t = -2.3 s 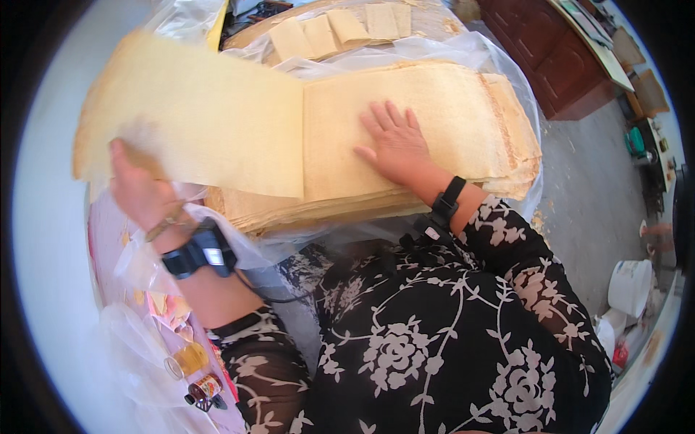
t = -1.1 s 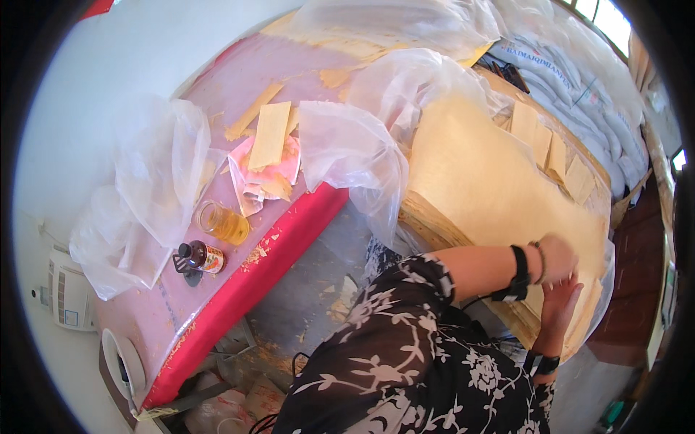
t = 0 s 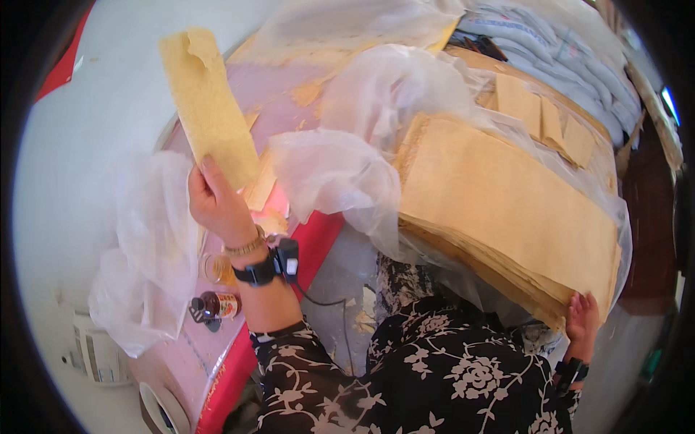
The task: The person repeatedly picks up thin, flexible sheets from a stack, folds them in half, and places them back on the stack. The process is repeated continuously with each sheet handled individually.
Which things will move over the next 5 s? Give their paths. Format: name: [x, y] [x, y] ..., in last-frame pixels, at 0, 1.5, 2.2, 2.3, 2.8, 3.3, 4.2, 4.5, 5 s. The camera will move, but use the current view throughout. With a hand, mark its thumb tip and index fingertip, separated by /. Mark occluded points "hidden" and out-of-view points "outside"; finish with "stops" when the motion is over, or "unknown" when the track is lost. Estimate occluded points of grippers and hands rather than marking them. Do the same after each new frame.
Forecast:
large thin yellow sheet: [508, 204] [508, 204] [508, 204] [508, 204] [508, 204] [508, 204] [521, 209] [520, 209] [513, 185]
rectangular yellow sheet strip: [212, 111] [531, 202] [536, 209] [536, 209] [536, 209] [536, 209] [534, 198] [532, 192] hidden
torn yellow sheet strip: [210, 106] [562, 238] [566, 238] [564, 234] [471, 121] [286, 140] [311, 151] stops
left hand: [207, 160]/[216, 159] [511, 217]/[514, 216] [522, 234]/[522, 203] [533, 245]/[530, 222] [434, 157]/[427, 142] [274, 160]/[273, 160] [526, 249]/[536, 223] [520, 233]/[537, 220] [512, 198]/[515, 192]
right hand: [589, 291]/[579, 292] [572, 226]/[560, 218] [577, 238]/[568, 233] [575, 243]/[565, 236] [570, 259]/[564, 248] [566, 294]/[560, 288] [585, 291]/[573, 286] [590, 259]/[580, 262] [531, 224]/[535, 200]

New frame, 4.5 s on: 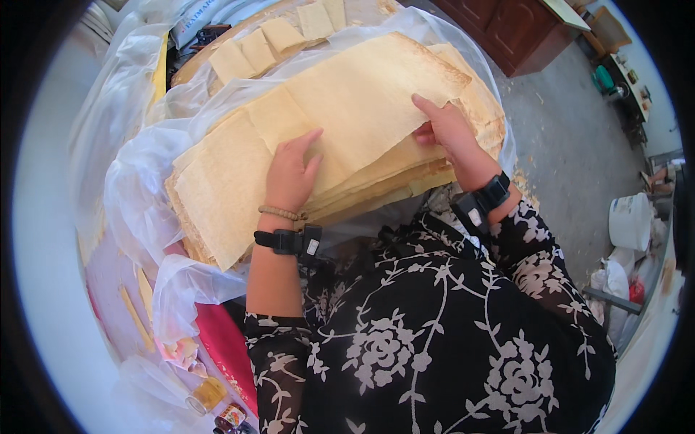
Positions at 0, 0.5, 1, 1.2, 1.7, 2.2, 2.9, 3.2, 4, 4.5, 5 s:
large thin yellow sheet: [320, 128] [274, 131] [289, 153] [288, 149] [286, 152] [295, 153] [298, 152] [310, 131] [312, 138] [295, 146] [311, 119]
left hand: [318, 160]/[320, 132] [287, 140]/[290, 130] [259, 152]/[248, 138] [288, 150]/[272, 136] [229, 174]/[216, 168] [221, 201]/[211, 197] [254, 205]/[260, 208] [315, 151]/[308, 166] [330, 210]/[297, 174] [270, 208]/[254, 194] [336, 178]/[323, 140]
right hand: [418, 94]/[415, 106] [286, 163]/[270, 139] [310, 111]/[299, 105] [308, 128]/[292, 116] [281, 209]/[275, 174] [333, 116]/[337, 105] [326, 143]/[318, 139] [323, 103]/[318, 134] [327, 128]/[326, 126] [329, 157]/[312, 138] [334, 145]/[319, 125]

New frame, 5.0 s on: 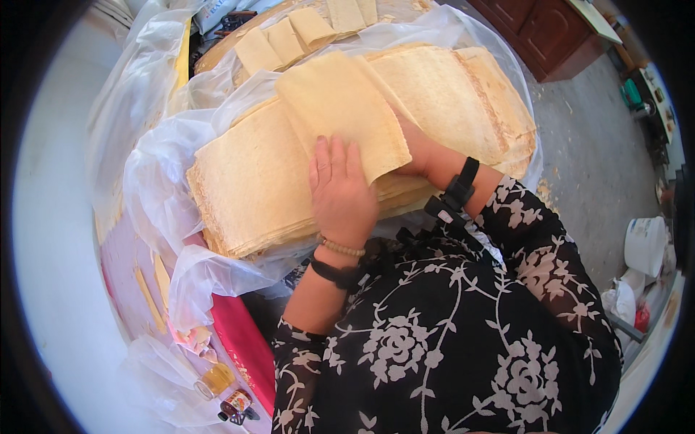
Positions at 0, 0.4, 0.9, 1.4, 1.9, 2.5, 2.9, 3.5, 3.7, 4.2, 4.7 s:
large thin yellow sheet: [339, 117] [342, 119] [354, 129] [335, 132] [345, 121] [373, 135] [369, 130] [373, 132] [376, 108] [254, 40] [256, 45]
left hand: [362, 182]/[351, 144] [374, 163]/[350, 124] [347, 136]/[324, 108] [288, 144]/[277, 150] [326, 167]/[339, 165] [312, 172]/[306, 182] [321, 152]/[307, 166] [354, 175]/[347, 134] [315, 145]/[317, 122] [265, 50]/[259, 52] [421, 155]/[415, 109]
right hand: [362, 149]/[348, 126] [368, 117]/[367, 84] [369, 125]/[361, 85] [341, 167]/[336, 135] [378, 183]/[358, 157] [427, 123]/[423, 121] [406, 118]/[411, 78] [404, 153]/[395, 109] [425, 119]/[432, 70] [419, 121]/[417, 83] [424, 103]/[420, 78]

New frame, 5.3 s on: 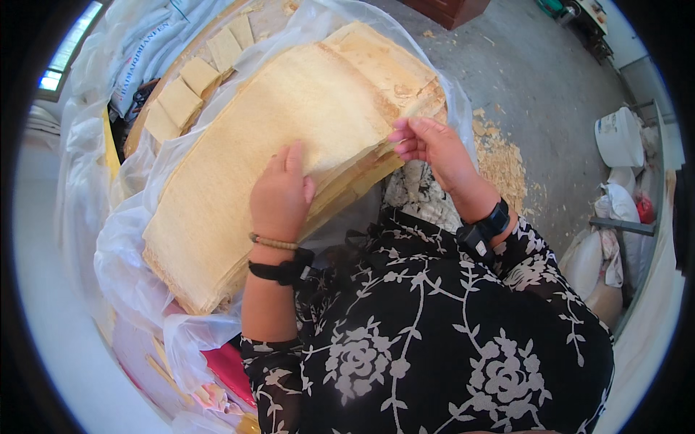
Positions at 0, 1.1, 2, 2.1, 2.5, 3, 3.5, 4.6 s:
large thin yellow sheet: [266, 157] [250, 163] [218, 174] [229, 175] [239, 159] [295, 29] [289, 112] [249, 167]
left hand: [313, 172]/[304, 142] [270, 198]/[266, 173] [211, 201]/[225, 182] [208, 214]/[221, 195] [199, 237]/[213, 218] [180, 234]/[197, 202] [234, 188]/[244, 191] [177, 373]/[170, 376]
right hand: [413, 118]/[393, 125] [343, 89]/[337, 93] outside [356, 20]/[350, 14] outside outside [444, 18]/[428, 11] [380, 52]/[372, 53]

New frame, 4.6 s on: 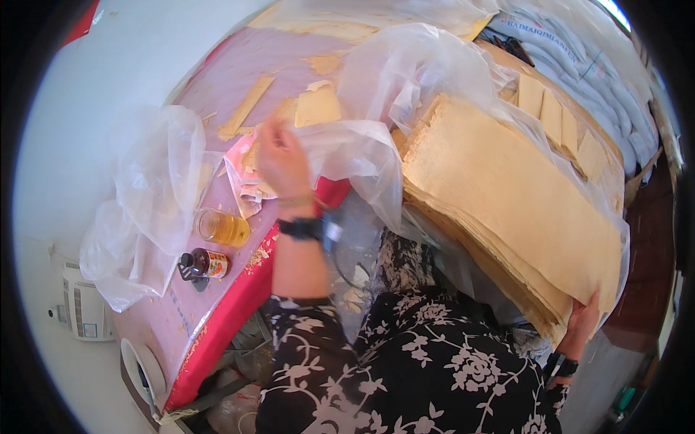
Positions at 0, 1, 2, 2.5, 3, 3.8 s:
large thin yellow sheet: [516, 206] [533, 225] [564, 201] [526, 193] [512, 189] [514, 186]
yellow strip with browned edge: hidden [516, 149] [529, 220] hidden hidden hidden
left hand: [295, 131]/[285, 119] [486, 166]/[486, 158] [512, 212]/[520, 208] [488, 146]/[483, 152] [416, 150]/[403, 153] [440, 142]/[440, 143]
right hand: [599, 290]/[595, 282] [588, 299]/[584, 292] [562, 250]/[575, 222] [500, 223]/[511, 203] [516, 225]/[515, 208] [514, 225]/[513, 211]

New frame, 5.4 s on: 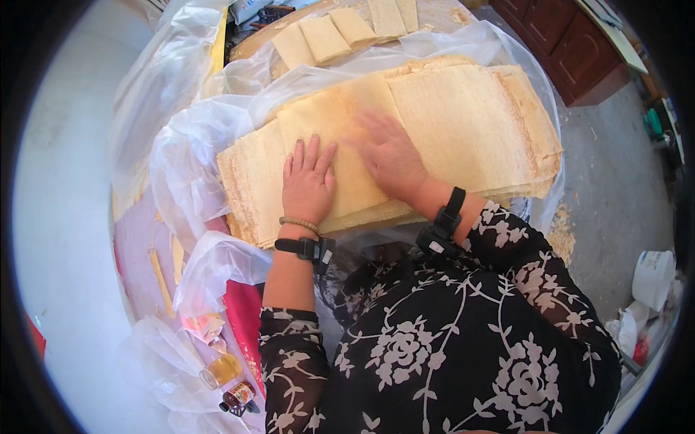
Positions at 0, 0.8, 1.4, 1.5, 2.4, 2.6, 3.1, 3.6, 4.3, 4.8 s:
large thin yellow sheet: [342, 146] [383, 159] [391, 156] [393, 155] [389, 156] [393, 127] [289, 46] [299, 44] stops
large thin yellow sheet: hidden hidden [364, 126] [364, 126] [364, 126] [364, 126] [364, 126] [364, 126] [497, 142] [478, 140]
left hand: [330, 169]/[333, 145] [404, 224]/[403, 225] [334, 183]/[334, 195] [337, 178]/[331, 191] [364, 194]/[361, 162] [325, 158]/[325, 141] [293, 57]/[283, 59] [416, 199]/[416, 156] [460, 179]/[470, 158] [475, 173]/[476, 165]
right hand: [362, 157]/[348, 134] [435, 203]/[414, 185] [447, 133]/[458, 144] [442, 128]/[459, 139] [426, 152]/[421, 119] [458, 107]/[453, 84] [453, 118]/[449, 94] [452, 118]/[448, 102] [541, 167]/[528, 160] [521, 157]/[513, 151]

